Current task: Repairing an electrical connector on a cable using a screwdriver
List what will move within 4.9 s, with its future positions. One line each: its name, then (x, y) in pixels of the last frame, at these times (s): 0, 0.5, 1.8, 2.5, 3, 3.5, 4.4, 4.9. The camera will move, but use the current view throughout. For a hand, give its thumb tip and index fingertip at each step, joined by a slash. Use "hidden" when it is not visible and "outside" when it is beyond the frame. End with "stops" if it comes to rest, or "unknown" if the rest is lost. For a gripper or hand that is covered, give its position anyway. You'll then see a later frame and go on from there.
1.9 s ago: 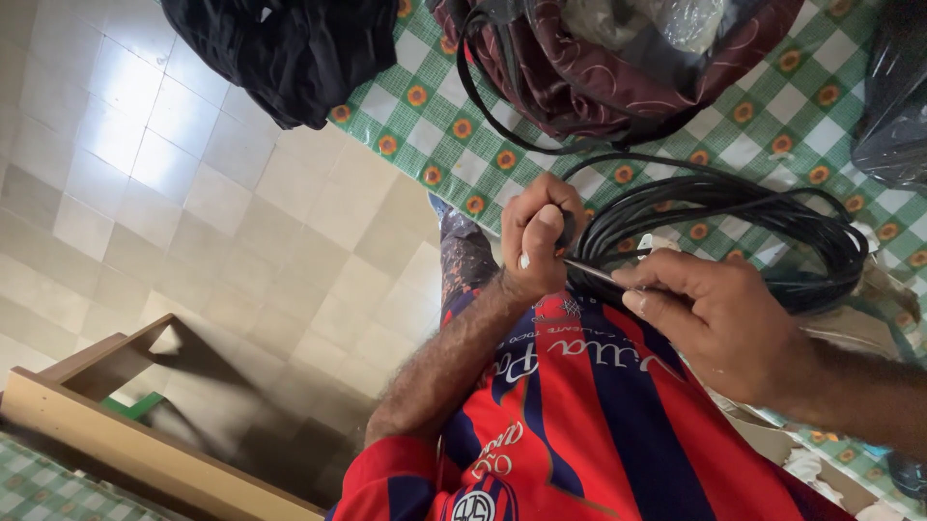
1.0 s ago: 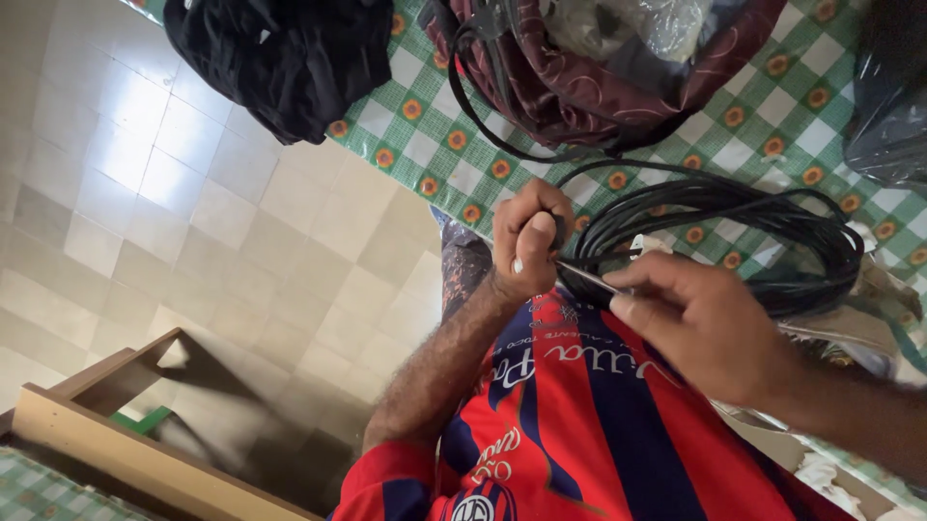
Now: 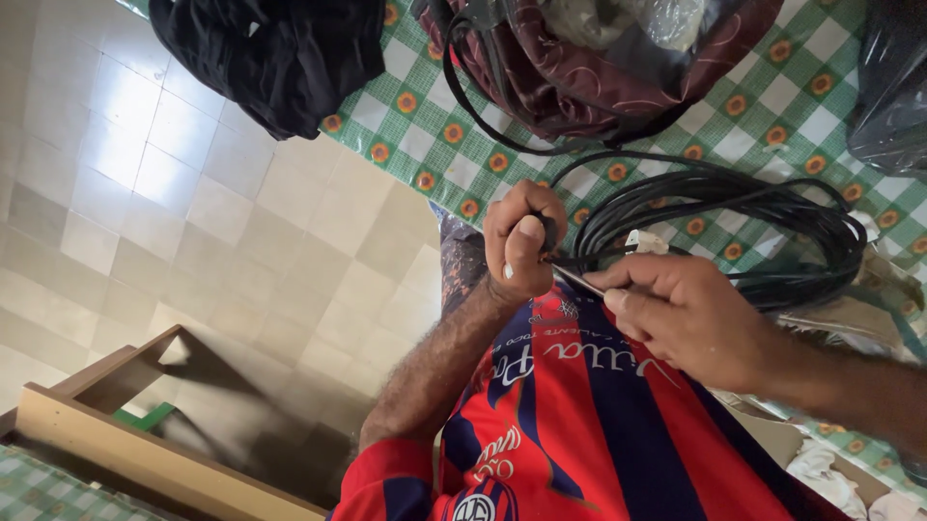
black and orange cable connector: (547, 236) (540, 233) (531, 236) (535, 236) (539, 238) (550, 246) (551, 243) (518, 223)
screwdriver with dark handle: (607, 297) (606, 287) (593, 280) (597, 280) (597, 280) (602, 293) (594, 288) (599, 280)
left hand: (532, 221)/(560, 229) (526, 211)/(553, 226) (511, 212)/(543, 223) (517, 214)/(546, 225) (525, 218)/(551, 227) (538, 227)/(558, 245) (537, 225)/(561, 238) (498, 198)/(530, 208)
right hand: (610, 300)/(578, 293) (608, 313)/(587, 280) (624, 304)/(586, 271) (628, 306)/(590, 270) (630, 305)/(595, 270) (616, 312)/(583, 282) (639, 321)/(582, 272) (609, 289)/(568, 265)

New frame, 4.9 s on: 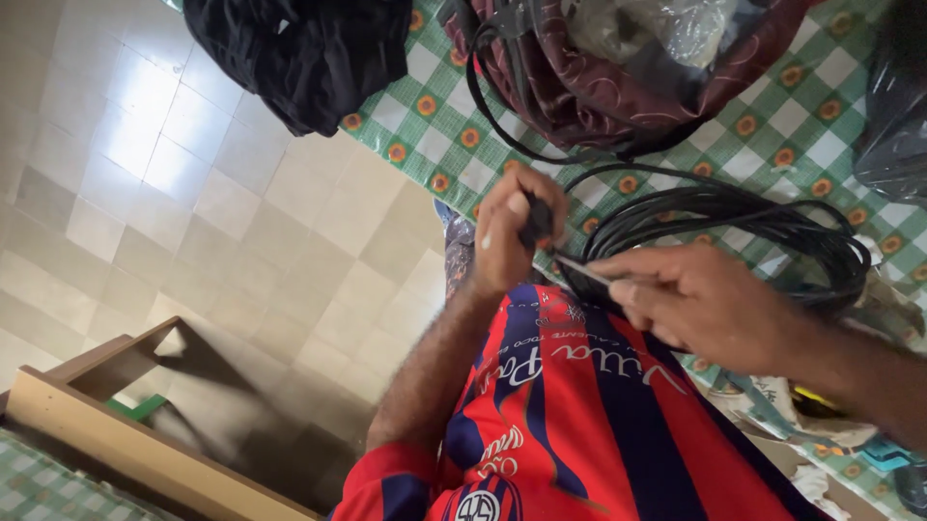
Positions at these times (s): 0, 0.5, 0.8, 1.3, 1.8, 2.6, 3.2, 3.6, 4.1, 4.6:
black and orange cable connector: (537, 221) (519, 212) (521, 214) (529, 216) (531, 216) (546, 226) (559, 225) (556, 223) (553, 231) (532, 218)
screwdriver with dark handle: (611, 284) (605, 247) (603, 249) (609, 248) (609, 250) (611, 266) (615, 277) (613, 269) (610, 281) (608, 257)
left hand: (521, 196)/(549, 208) (505, 179)/(533, 196) (509, 180)/(535, 196) (517, 182)/(547, 200) (522, 184)/(550, 202) (541, 201)/(559, 223) (552, 194)/(575, 221) (551, 194)/(569, 221) (550, 206)/(567, 227) (528, 186)/(545, 205)
right hand: (621, 292)/(581, 268) (635, 250)/(602, 244) (623, 255)/(595, 246) (630, 251)/(606, 243) (627, 263)/(605, 246) (639, 282)/(608, 256) (618, 281)/(619, 311) (634, 287)/(613, 259) (605, 290)/(595, 295) (625, 270)/(605, 251)

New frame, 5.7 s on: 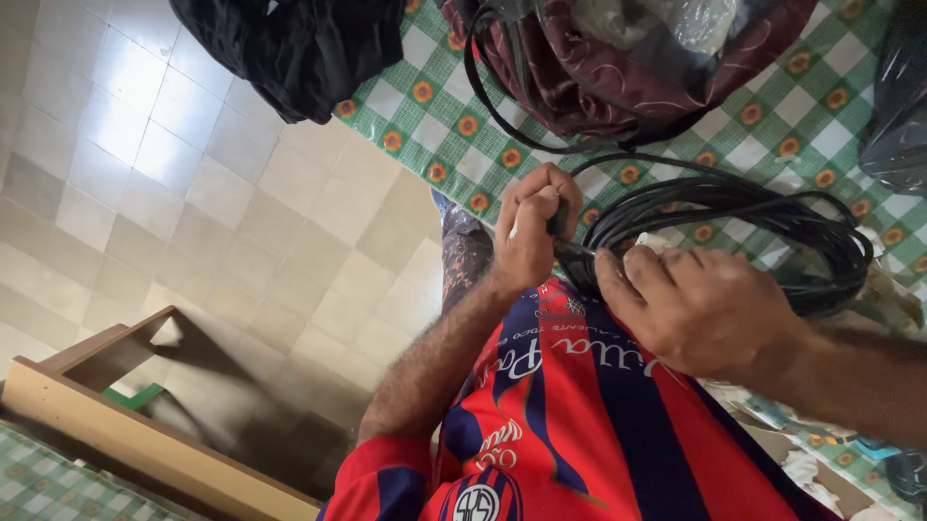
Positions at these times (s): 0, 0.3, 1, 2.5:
black and orange cable connector: (558, 220) (552, 218) (562, 221) (524, 181)
screwdriver with dark handle: (605, 260) (604, 262) (604, 260) (706, 222)
left hand: (554, 193)/(572, 216) (544, 192)/(567, 213) (563, 199)/(575, 218) (501, 157)/(484, 128)
right hand: (625, 279)/(607, 257) (636, 291)/(599, 256) (647, 284)/(591, 244) (681, 237)/(699, 232)

